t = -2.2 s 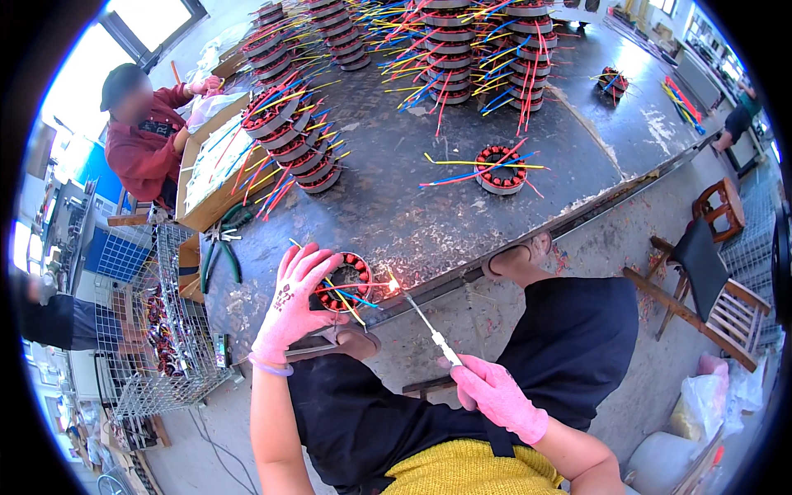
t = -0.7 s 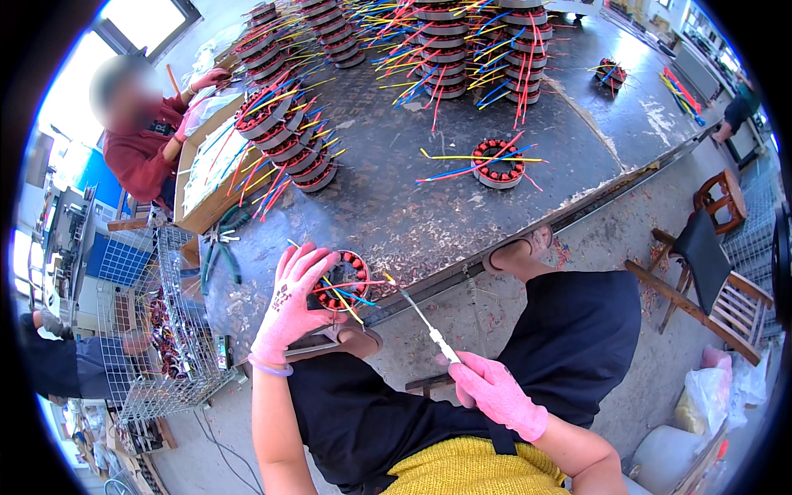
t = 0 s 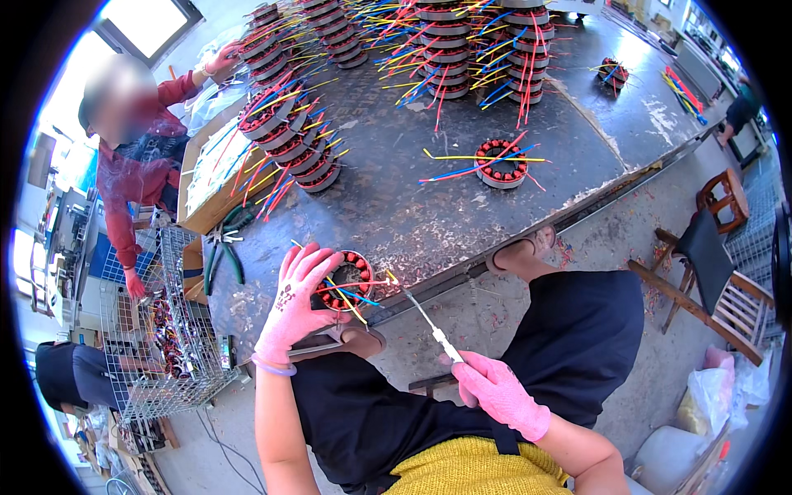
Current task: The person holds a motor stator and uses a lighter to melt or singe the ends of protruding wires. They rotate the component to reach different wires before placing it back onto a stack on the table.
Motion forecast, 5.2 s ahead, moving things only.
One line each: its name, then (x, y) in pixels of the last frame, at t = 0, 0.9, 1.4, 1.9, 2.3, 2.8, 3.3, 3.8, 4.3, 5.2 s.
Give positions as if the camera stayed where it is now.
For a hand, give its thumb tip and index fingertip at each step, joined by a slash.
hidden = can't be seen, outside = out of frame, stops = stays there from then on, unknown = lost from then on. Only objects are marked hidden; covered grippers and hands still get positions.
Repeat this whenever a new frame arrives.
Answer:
slim gas torch with white handle: (443, 340) (480, 329) (516, 306) (520, 295) (529, 302) (560, 292) (578, 298) (465, 334) (446, 347) (439, 351)
motor stator with red coils and colored wires: hidden (335, 285) (216, 101) (259, 106) (257, 101) stops
motor stator with red coils and colored wires: (501, 163) (501, 163) (501, 163) (501, 163) (501, 163) (501, 163) (489, 168) (325, 272) (327, 277) (330, 281)
right hand: (456, 366)/(440, 361) (494, 359)/(473, 350) (529, 324)/(527, 352) (534, 321)/(531, 349) (540, 328)/(537, 357) (569, 321)/(543, 315) (584, 321)/(577, 351) (482, 363)/(463, 355) (461, 372)/(446, 367) (454, 376)/(440, 372)

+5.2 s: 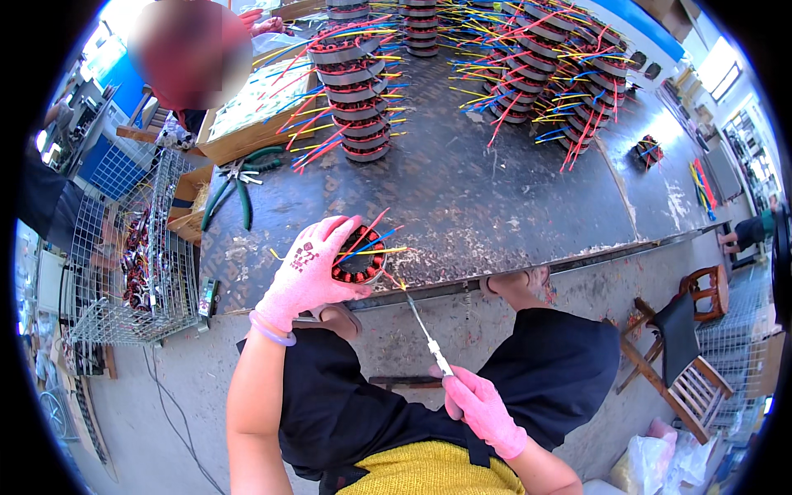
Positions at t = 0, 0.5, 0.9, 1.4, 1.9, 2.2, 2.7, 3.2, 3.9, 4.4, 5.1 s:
left hand: (362, 293)/(357, 219) (363, 293)/(361, 219) (363, 292)/(359, 218) (363, 292)/(355, 218) (364, 290)/(357, 218) (364, 291)/(357, 217) (363, 290)/(357, 218) (361, 291)/(355, 218) (360, 291)/(353, 218) (359, 291)/(354, 219) (356, 272)/(340, 198)

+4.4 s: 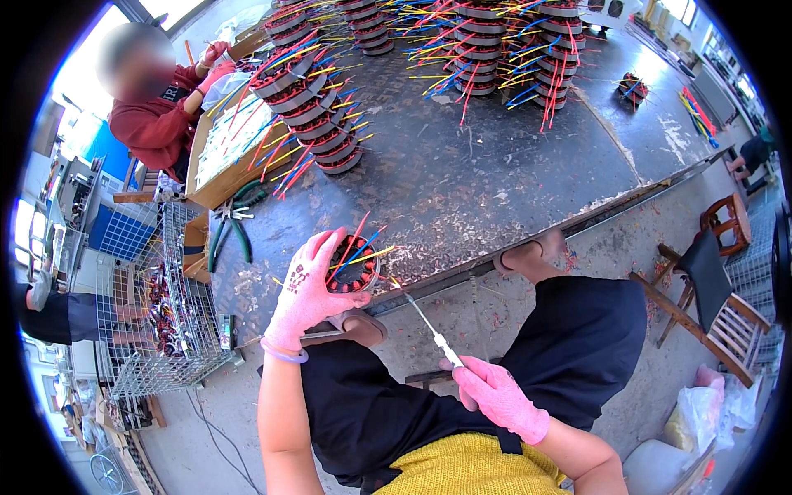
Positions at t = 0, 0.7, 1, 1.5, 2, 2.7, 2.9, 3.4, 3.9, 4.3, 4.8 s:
left hand: (362, 298)/(341, 230) (355, 280)/(317, 215) (357, 280)/(316, 218) (356, 280)/(316, 219) (356, 281)/(317, 219) (362, 281)/(316, 219) (362, 281)/(317, 218) (355, 281)/(315, 218) (362, 291)/(328, 222) (360, 310)/(351, 240) (362, 310)/(355, 240)

